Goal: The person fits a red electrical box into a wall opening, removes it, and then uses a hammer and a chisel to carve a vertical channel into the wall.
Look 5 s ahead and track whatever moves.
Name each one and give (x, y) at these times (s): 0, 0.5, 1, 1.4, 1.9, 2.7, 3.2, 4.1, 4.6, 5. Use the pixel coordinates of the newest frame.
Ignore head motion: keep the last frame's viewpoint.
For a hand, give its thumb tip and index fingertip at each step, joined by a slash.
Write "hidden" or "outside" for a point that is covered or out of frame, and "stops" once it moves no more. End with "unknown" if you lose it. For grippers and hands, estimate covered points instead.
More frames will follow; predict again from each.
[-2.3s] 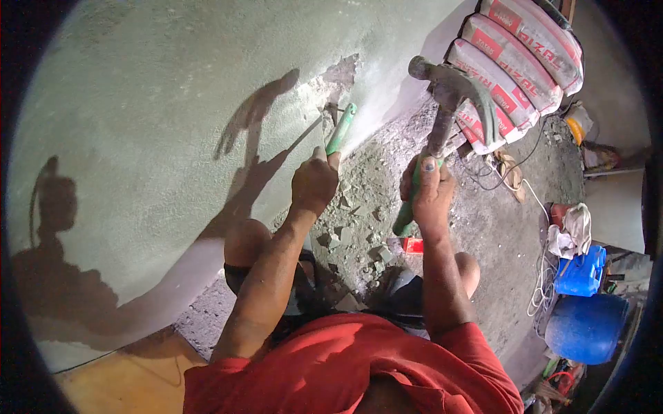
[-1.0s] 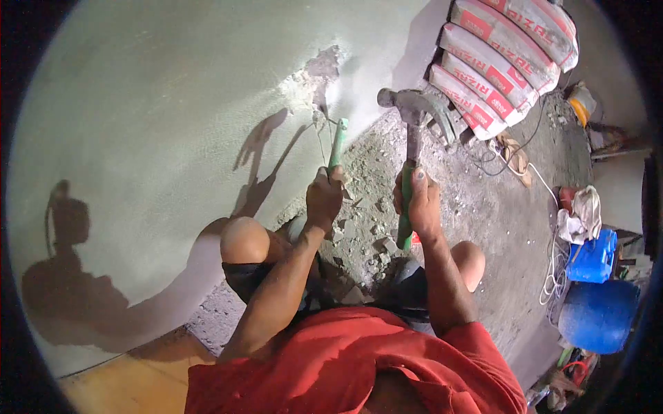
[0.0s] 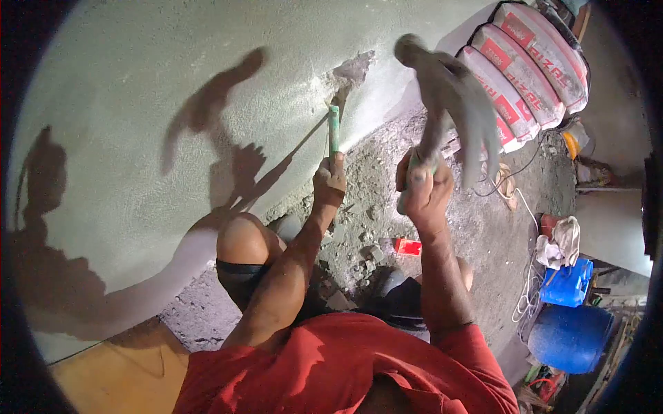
claw hammer with green handle: (431, 140) (421, 202) (452, 217) (435, 218) (393, 208) (379, 192) (452, 177) (433, 173) (421, 157) (404, 170)
chisel with light green handle: (335, 137) (344, 138) (399, 146) (343, 153) (328, 150) (327, 152) (440, 164) (347, 118) (348, 120) (349, 135)
left hand: (338, 152)/(340, 164) (360, 148)/(356, 155) (406, 173)/(397, 176) (348, 168)/(340, 174) (329, 169)/(335, 175) (338, 169)/(336, 179) (437, 180)/(423, 180) (336, 128)/(315, 122) (335, 132)/(314, 128) (346, 151)/(334, 158)
right hand: (412, 153)/(404, 167) (418, 202)/(410, 216) (459, 218)/(436, 231) (441, 219)/(421, 234) (380, 218)/(387, 211) (380, 200)/(389, 196) (445, 179)/(439, 187) (431, 181)/(423, 180) (414, 158)/(412, 162) (397, 174)/(397, 178)

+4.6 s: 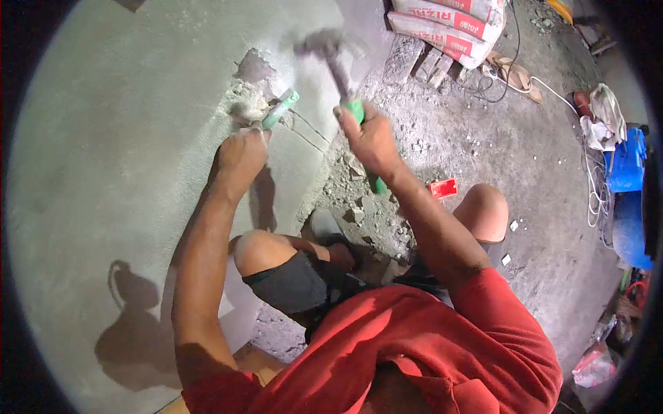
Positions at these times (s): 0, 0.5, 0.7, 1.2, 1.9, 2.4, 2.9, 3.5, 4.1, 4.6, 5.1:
claw hammer with green handle: (351, 105) (353, 125) (385, 126) (368, 129) (334, 140) (360, 91) (360, 105) (342, 121) (362, 60) (381, 45) (388, 130)
chisel with light green handle: (276, 114) (285, 126) (319, 133) (285, 134) (282, 133) (288, 134) (284, 129) (282, 124) (284, 121) (282, 121) (332, 177)
left hand: (268, 132)/(254, 139) (288, 140)/(286, 151) (318, 153)/(316, 158) (288, 151)/(280, 155) (285, 146)/(277, 152) (293, 152)/(283, 156) (287, 146)/(278, 151) (284, 141)/(277, 149) (289, 138)/(282, 147) (284, 137)/(276, 146) (337, 184)/(318, 177)
right hand: (339, 111)/(351, 114) (343, 133)/(355, 135) (375, 130)/(379, 138) (367, 132)/(365, 145) (331, 142)/(340, 143) (343, 111)/(349, 117) (344, 121)/(349, 129) (328, 125)/(336, 130) (334, 81)/(342, 92) (341, 79)/(342, 89) (375, 135)/(382, 142)

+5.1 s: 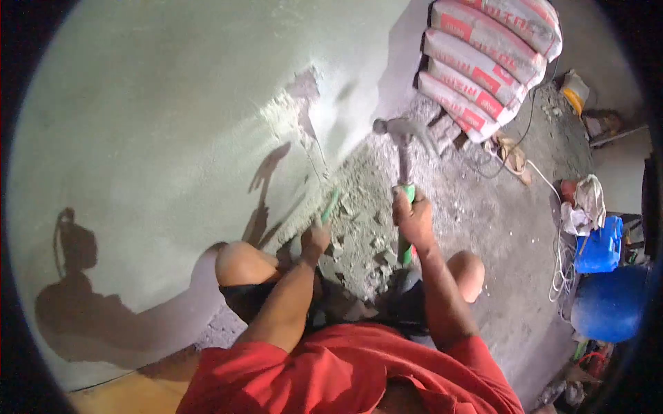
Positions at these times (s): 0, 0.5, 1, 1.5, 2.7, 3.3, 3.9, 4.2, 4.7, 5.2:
claw hammer with green handle: (406, 184) (399, 183) (367, 163) (350, 165) (374, 185) (400, 158) (384, 155) (395, 149) (394, 195) (427, 204)
chisel with light green handle: (328, 209) (318, 159) (307, 144) (302, 149) (336, 226) (309, 151) (310, 149) (311, 147) (317, 157) (327, 169)
left hand: (331, 217)/(315, 206) (316, 176)/(310, 181) (305, 158)/(290, 166) (302, 155)/(289, 165) (322, 212)/(314, 210) (308, 166)/(298, 178) (311, 160)/(303, 173) (312, 164)/(302, 177) (320, 173)/(316, 184) (328, 190)/(318, 194)
right hand: (395, 186)/(396, 193) (396, 182)/(392, 195) (362, 159)/(365, 163) (349, 162)/(359, 164) (367, 185)/(371, 195) (394, 160)/(389, 170) (376, 151)/(377, 164) (368, 151)/(367, 156) (391, 191)/(387, 207) (424, 199)/(416, 218)

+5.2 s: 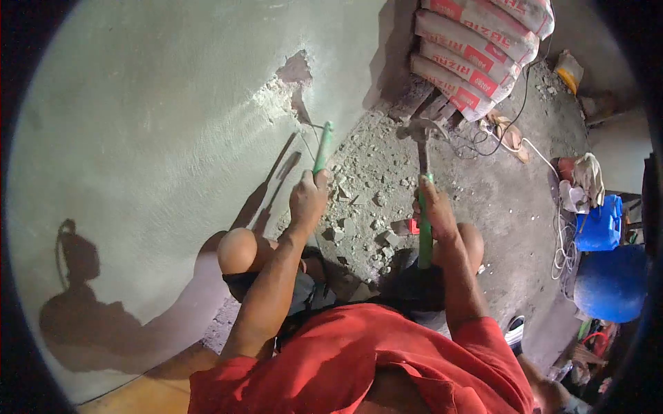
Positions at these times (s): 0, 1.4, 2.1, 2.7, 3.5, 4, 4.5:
claw hammer with green handle: (426, 181) (381, 135) (361, 137) (383, 154) (388, 136) (359, 154) (354, 146)
chisel with light green handle: (323, 151) (313, 145) (308, 141) (317, 147) (316, 148) (313, 143) (310, 140)
left hand: (325, 171)/(316, 177) (319, 162)/(314, 170) (311, 155)/(313, 166) (320, 166)/(317, 174) (316, 163)/(314, 172) (315, 156)/(313, 168) (314, 155)/(315, 167)
right hand: (423, 176)/(416, 195) (372, 148)/(377, 157) (350, 140)/(360, 143) (380, 155)/(377, 170) (381, 146)/(378, 157) (350, 157)/(354, 162) (343, 148)/(350, 152)

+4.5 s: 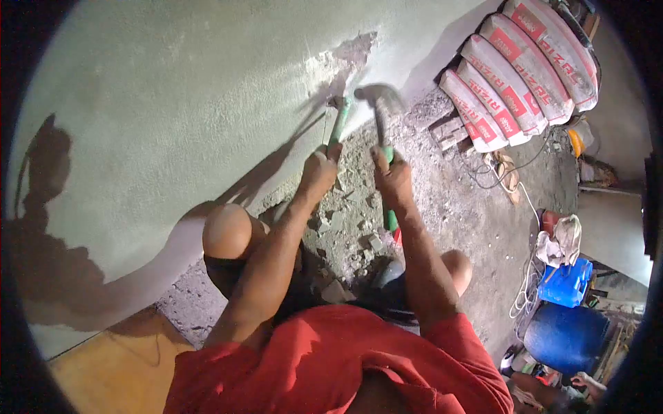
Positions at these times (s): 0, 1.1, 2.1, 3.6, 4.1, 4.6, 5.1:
claw hammer with green handle: (385, 149) (407, 174) (429, 173) (383, 198) (370, 183) (390, 189) (433, 214)
chisel with light green handle: (338, 126) (292, 112) (347, 137) (373, 130) (374, 128) (367, 125) (344, 162)
left hand: (339, 144)/(332, 156) (308, 152)/(305, 163) (336, 143)/(319, 138) (373, 114)/(368, 112) (379, 112)/(372, 109) (371, 110)/(367, 107) (329, 176)/(312, 179)
right hand: (375, 148)/(378, 153) (412, 172)/(398, 186) (427, 172)/(412, 177) (391, 182)/(373, 185) (375, 170)/(361, 184) (394, 172)/(377, 180) (436, 198)/(425, 210)

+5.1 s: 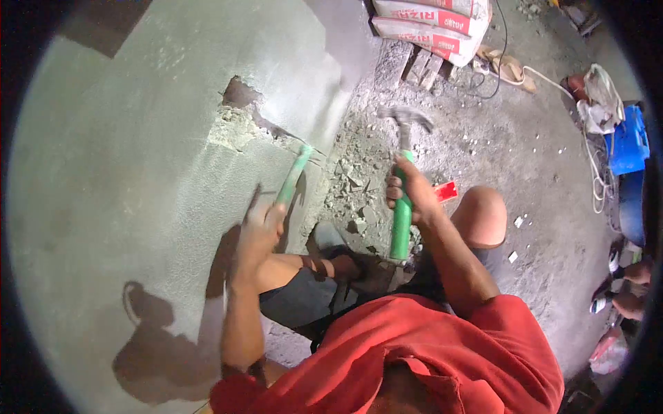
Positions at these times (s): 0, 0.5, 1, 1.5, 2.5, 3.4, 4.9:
claw hammer with green handle: (405, 171) (392, 223) (423, 220) (364, 185) (288, 136) (358, 165) (318, 163)
chisel with light green handle: (290, 182) (372, 223) (411, 221) (332, 198) (259, 153) (299, 168) (273, 164)
left hand: (281, 202)/(276, 210) (359, 258)/(358, 247) outside (334, 225)/(335, 217) (269, 172)/(271, 174) (297, 197)/(295, 195) (284, 180)/(284, 188)
right hand: (396, 154)/(395, 173) (378, 206)/(373, 215) (413, 205)/(408, 206) (347, 199)/(354, 191) (279, 141)/(292, 147) (350, 161)/(359, 180) (307, 164)/(322, 168)

